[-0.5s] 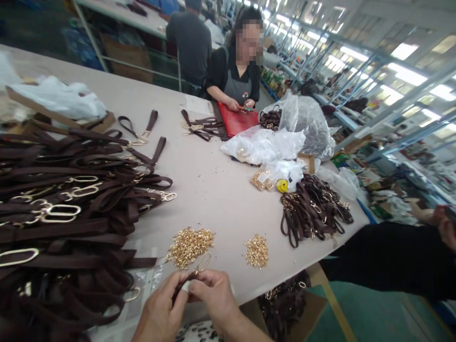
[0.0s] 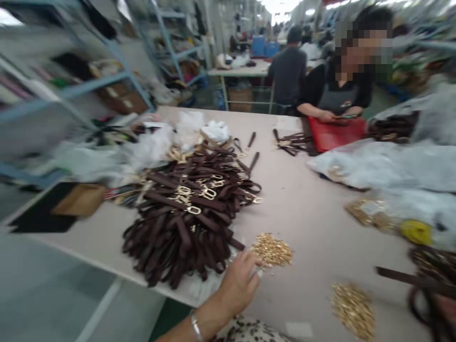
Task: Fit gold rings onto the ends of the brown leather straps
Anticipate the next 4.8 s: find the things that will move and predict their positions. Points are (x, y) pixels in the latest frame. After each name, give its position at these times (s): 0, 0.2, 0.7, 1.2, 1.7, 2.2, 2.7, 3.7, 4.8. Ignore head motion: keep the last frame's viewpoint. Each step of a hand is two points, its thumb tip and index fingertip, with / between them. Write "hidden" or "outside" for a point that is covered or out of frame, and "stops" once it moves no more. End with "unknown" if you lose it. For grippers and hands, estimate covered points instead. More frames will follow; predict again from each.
brown leather strap with gold clasp: (170, 202) (170, 202) (165, 205) (182, 223) (211, 278) (222, 280) (241, 266) (253, 278) (259, 278)
left hand: (251, 274)/(259, 268) (209, 242)/(218, 234) (177, 212)/(183, 206) (195, 226)/(201, 218) (226, 256)/(232, 256) (237, 264)/(243, 257) (241, 278)/(255, 261) (251, 290)/(261, 272) (266, 286)/(269, 276)

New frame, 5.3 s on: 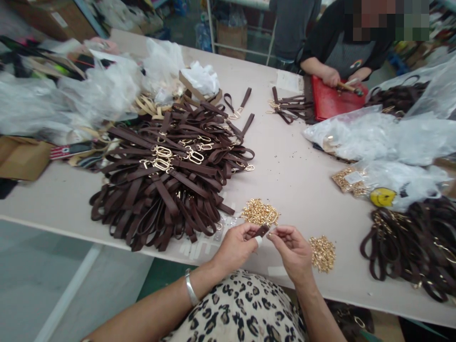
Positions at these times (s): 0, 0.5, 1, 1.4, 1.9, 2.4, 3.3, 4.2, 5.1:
brown leather strap with gold clasp: hidden hidden hidden hidden hidden hidden (191, 215) (222, 241) (246, 232)
left hand: (260, 242)/(269, 232) (251, 241)/(263, 231) (262, 241)/(265, 241) (261, 240)/(265, 244) (240, 228)/(243, 223) (170, 187)/(177, 177) (192, 195)/(183, 187) (233, 234)/(243, 217) (241, 240)/(255, 226)
right hand: (272, 236)/(277, 230) (263, 235)/(265, 230) (268, 239)/(274, 228) (265, 240)/(260, 243) unknown

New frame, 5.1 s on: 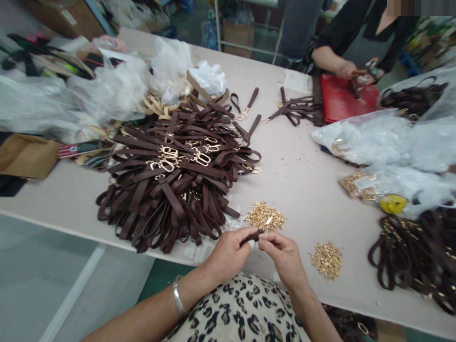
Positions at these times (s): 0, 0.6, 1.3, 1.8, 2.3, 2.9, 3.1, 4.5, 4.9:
brown leather strap with gold clasp: (252, 237) (262, 239) (254, 249) (267, 244) (265, 244) (267, 246) (267, 247) hidden hidden
left hand: (248, 245)/(262, 231) (262, 246)/(268, 228) (267, 244)/(266, 230) (271, 257)/(276, 244) (266, 257)/(275, 247) stops
right hand: (258, 242)/(258, 239) (275, 243)/(278, 240) (315, 263)/(309, 260) (295, 252)/(299, 250) (275, 248)/(278, 246) stops

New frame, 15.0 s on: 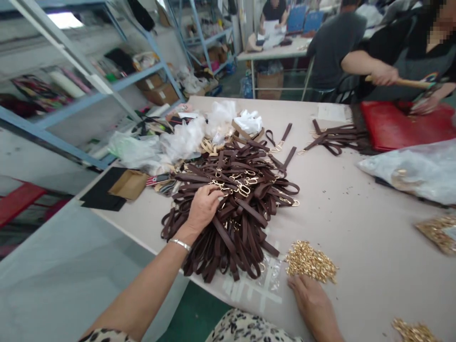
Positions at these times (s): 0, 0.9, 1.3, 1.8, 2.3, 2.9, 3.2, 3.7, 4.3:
brown leather strap with gold clasp: hidden (217, 205) (247, 210) (301, 270) (332, 285) (339, 301) (333, 294) (336, 309) (341, 307)
left hand: (220, 198)/(223, 195) (226, 208)/(231, 208) (247, 211)/(255, 209) (316, 262)/(321, 264) (331, 298)/(350, 295) (332, 311)/(346, 294) (342, 304)/(339, 286) (356, 328)/(353, 306) (354, 324)/(354, 308)
right hand: (292, 286)/(291, 286) (310, 293)/(306, 288) (314, 286)/(311, 283) (345, 288)/(341, 284) (347, 295)/(340, 290) (341, 304)/(350, 311) (377, 324)/(378, 318) outside/(390, 337) (378, 325)/(379, 322)

